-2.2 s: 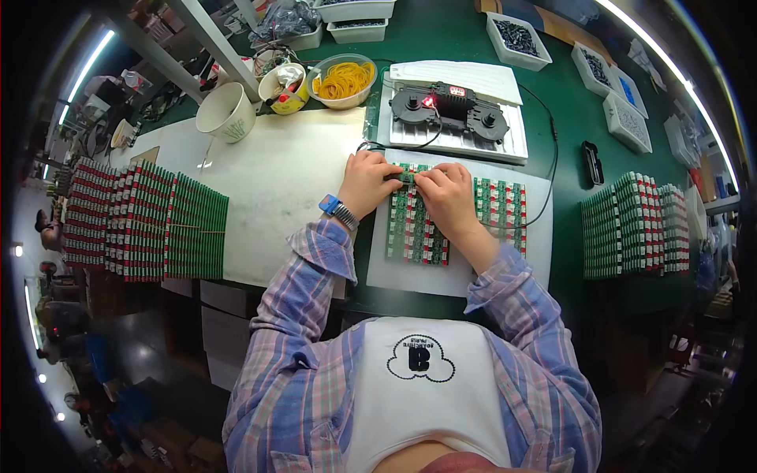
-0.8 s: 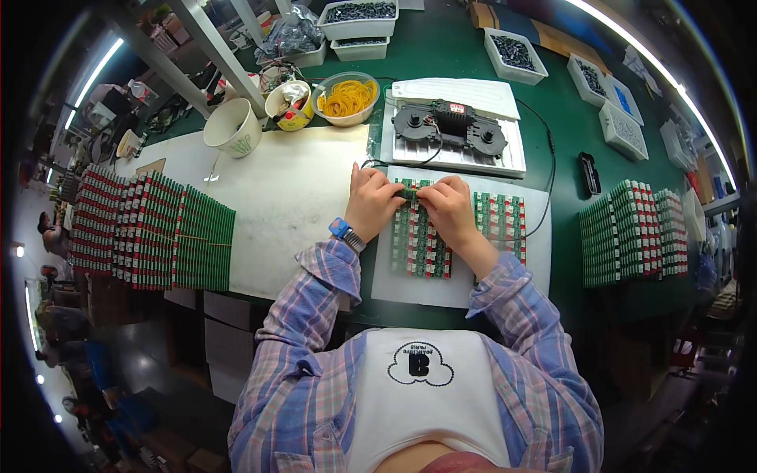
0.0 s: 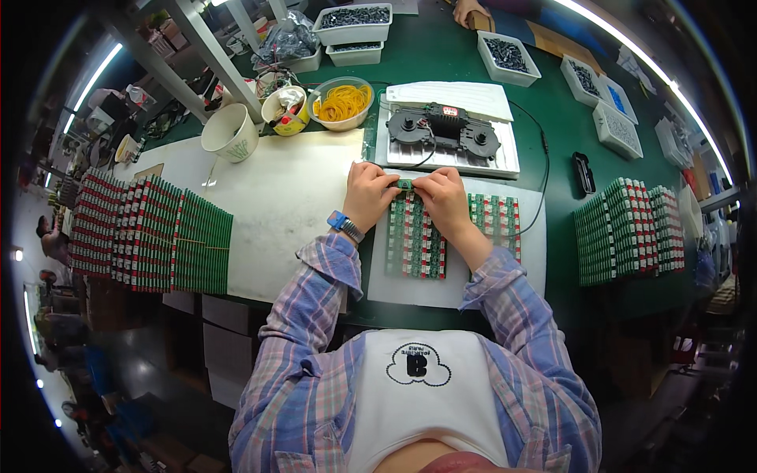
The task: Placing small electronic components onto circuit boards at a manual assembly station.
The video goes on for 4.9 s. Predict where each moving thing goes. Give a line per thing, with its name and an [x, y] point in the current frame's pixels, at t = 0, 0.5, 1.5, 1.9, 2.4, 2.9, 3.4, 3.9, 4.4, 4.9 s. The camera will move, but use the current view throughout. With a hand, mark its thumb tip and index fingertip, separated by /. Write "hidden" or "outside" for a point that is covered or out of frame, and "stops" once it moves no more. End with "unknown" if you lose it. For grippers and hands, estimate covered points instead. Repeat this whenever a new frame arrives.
small green test connector board with wires: [405, 184] [403, 185] [402, 191] [405, 195] [404, 196] [401, 178] [419, 175] [406, 178] stops
green circuit board panel with red and white connectors: [416, 234] [416, 234] [416, 234] [416, 234] [416, 234] [416, 234] [416, 234] [412, 242] [397, 220] hidden
green circuit board panel with red and white connectors: [494, 228] [494, 228] [494, 228] [494, 228] [494, 228] [494, 228] [494, 228] [497, 246] [447, 246] [415, 239]
left hand: [395, 190]/[396, 177] [394, 192]/[394, 180] [394, 197]/[396, 185] [395, 203]/[397, 191] [394, 202]/[396, 189] [390, 183]/[393, 169] [404, 206]/[406, 179] [400, 284]/[397, 233] [413, 280]/[413, 239] [386, 260]/[383, 225]
right hand: [417, 190]/[416, 184] [416, 192]/[415, 186] [416, 199]/[412, 189] [419, 204]/[414, 195] [415, 203]/[411, 195] [466, 207]/[456, 190] [506, 207]/[506, 197] [506, 250]/[521, 231] [469, 257]/[470, 228] [436, 254]/[443, 226]

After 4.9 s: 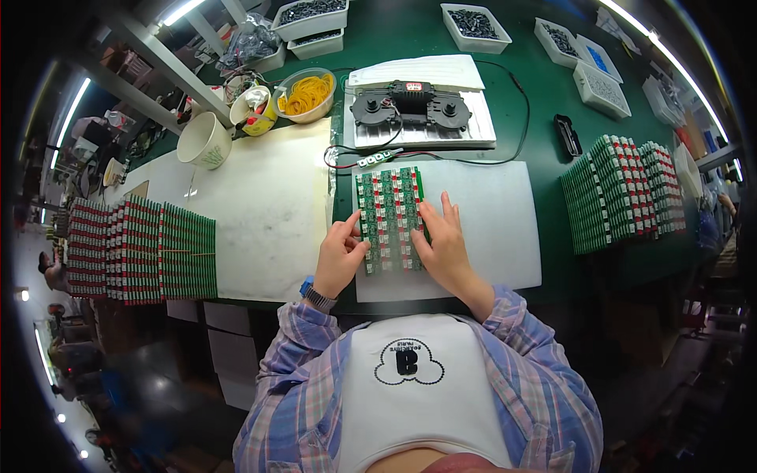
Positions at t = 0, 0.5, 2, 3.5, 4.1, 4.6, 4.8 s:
green circuit board panel with red and white connectors: [392, 220] [394, 222] [340, 249] [247, 256] stops
green circuit board panel with red and white connectors: [625, 184] [625, 184] [625, 184] [622, 177] [661, 157] [411, 224] [405, 232]
left hand: [366, 245]/[359, 210] [367, 243]/[364, 212] [373, 277]/[361, 224] [284, 277]/[277, 236] [343, 285]/[348, 238] [354, 245]/[385, 217] [331, 239]/[369, 217]
right hand: [416, 234]/[420, 204] [418, 232]/[422, 206] [386, 282]/[368, 247] [618, 198]/[628, 174] [643, 188]/[655, 162] [393, 265]/[386, 237] [412, 251]/[426, 207]

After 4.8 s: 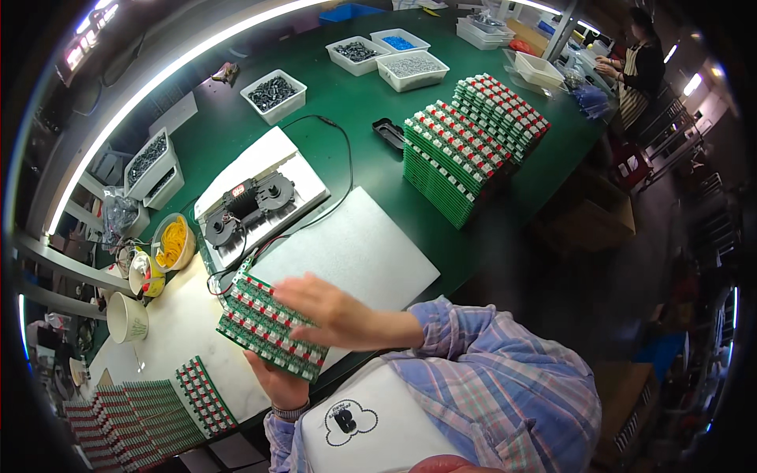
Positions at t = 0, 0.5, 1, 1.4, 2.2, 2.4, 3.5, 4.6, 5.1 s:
small green test connector board with wires: [242, 271] [242, 271] [242, 271] [242, 271] [242, 271] [242, 271] [238, 270] [332, 223] [334, 229]
green circuit board panel with red and white connectors: [274, 322] [286, 322] [340, 269] [348, 257] [343, 271] stops
green circuit board panel with red and white connectors: hidden hidden [287, 322] [287, 307] [288, 304] [288, 303] [266, 304] stops
left hand: [244, 353]/[262, 318] [252, 350]/[273, 318] [278, 324]/[276, 311] [282, 312]/[277, 299] [316, 338]/[289, 307] [339, 338]/[321, 304] [237, 280]/[231, 270] [327, 233]/[323, 219] [329, 239]/[325, 227]
right hand: [295, 330]/[280, 292] [308, 330]/[295, 286] [376, 261]/[365, 234] [378, 248]/[372, 224] [390, 239]/[383, 222] [393, 242]/[390, 225] [380, 305]/[365, 267] [350, 220]/[341, 214] [350, 225]/[345, 222]

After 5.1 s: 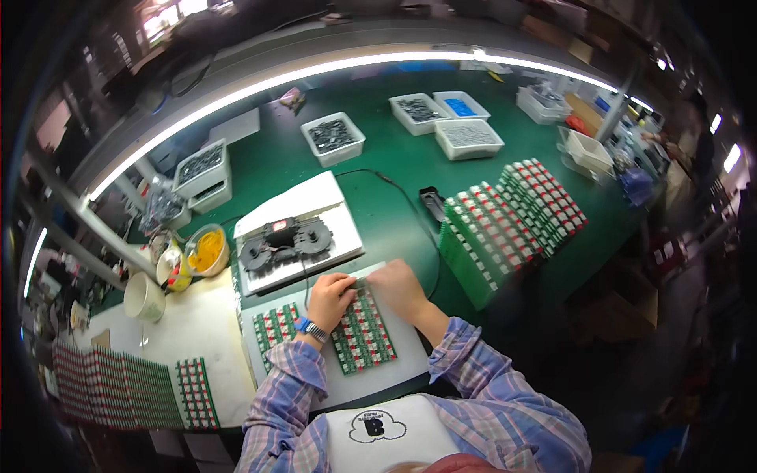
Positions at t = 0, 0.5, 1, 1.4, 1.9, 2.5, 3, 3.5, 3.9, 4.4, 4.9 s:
small green test connector board with wires: [358, 285] [348, 285] [343, 284] [351, 281] [359, 283] [358, 282] [362, 289] [363, 292] [370, 290] [361, 291] [359, 292]
left hand: [351, 293]/[350, 281] [339, 293]/[339, 281] [335, 291]/[334, 279] [344, 289]/[342, 278] [355, 289]/[351, 279] [354, 289]/[351, 279] [356, 297]/[356, 283] [358, 299]/[356, 285] [359, 303]/[356, 279] outside outside
right hand: [374, 284]/[370, 280] [364, 290]/[360, 281] [359, 289]/[357, 281] [367, 287]/[366, 282] [375, 290]/[366, 277] [372, 282]/[367, 275] [375, 290]/[372, 283] [376, 295]/[371, 288] stops

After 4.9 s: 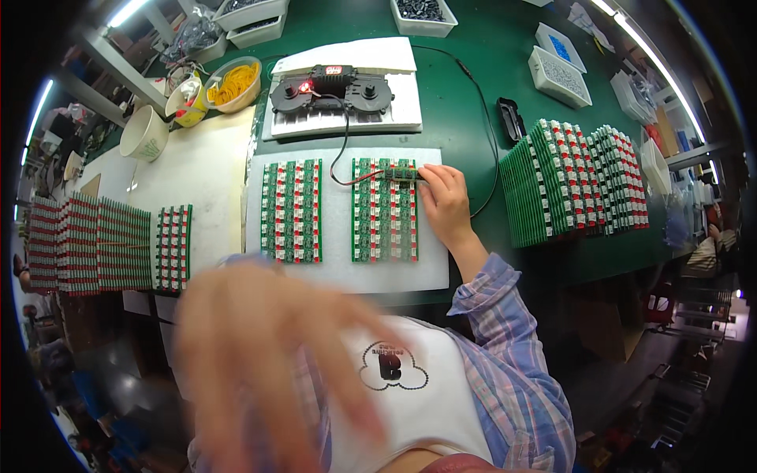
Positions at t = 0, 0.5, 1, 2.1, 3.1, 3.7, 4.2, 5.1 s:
small green test connector board with wires: [402, 174] [404, 175] [405, 174] [407, 183] [411, 189] stops
left hand: [192, 435]/[265, 449] [390, 182]/[395, 167] [394, 182]/[399, 166] [395, 189]/[401, 173] [394, 196]/[401, 179] stops
right hand: [424, 186]/[423, 168] [420, 188]/[418, 172] [419, 188]/[417, 172] [422, 190]/[420, 181] [423, 201]/[422, 180] [427, 199]/[422, 185] stops

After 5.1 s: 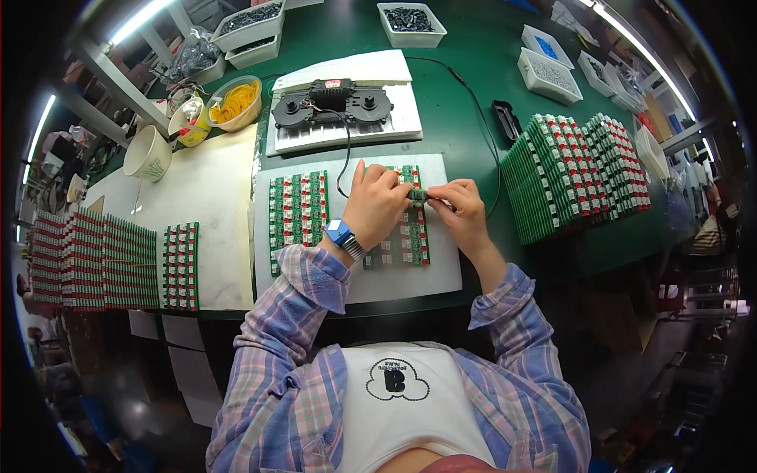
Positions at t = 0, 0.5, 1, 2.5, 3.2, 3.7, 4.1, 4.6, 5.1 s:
small green test connector board with wires: [418, 195] [416, 205] [417, 205] [409, 204] [414, 202] [417, 212] [414, 218] stops
left hand: [404, 202]/[407, 188] [407, 211]/[410, 197] [404, 213]/[406, 197] [398, 212]/[401, 198] [405, 210]/[405, 200] [405, 217]/[409, 203] [406, 226]/[409, 211] stops
right hand: [432, 201]/[430, 190] [434, 211]/[430, 201] [428, 213]/[428, 195] [423, 216]/[421, 201] [428, 210]/[428, 203] [431, 219]/[431, 210] [428, 225]/[428, 216] stops

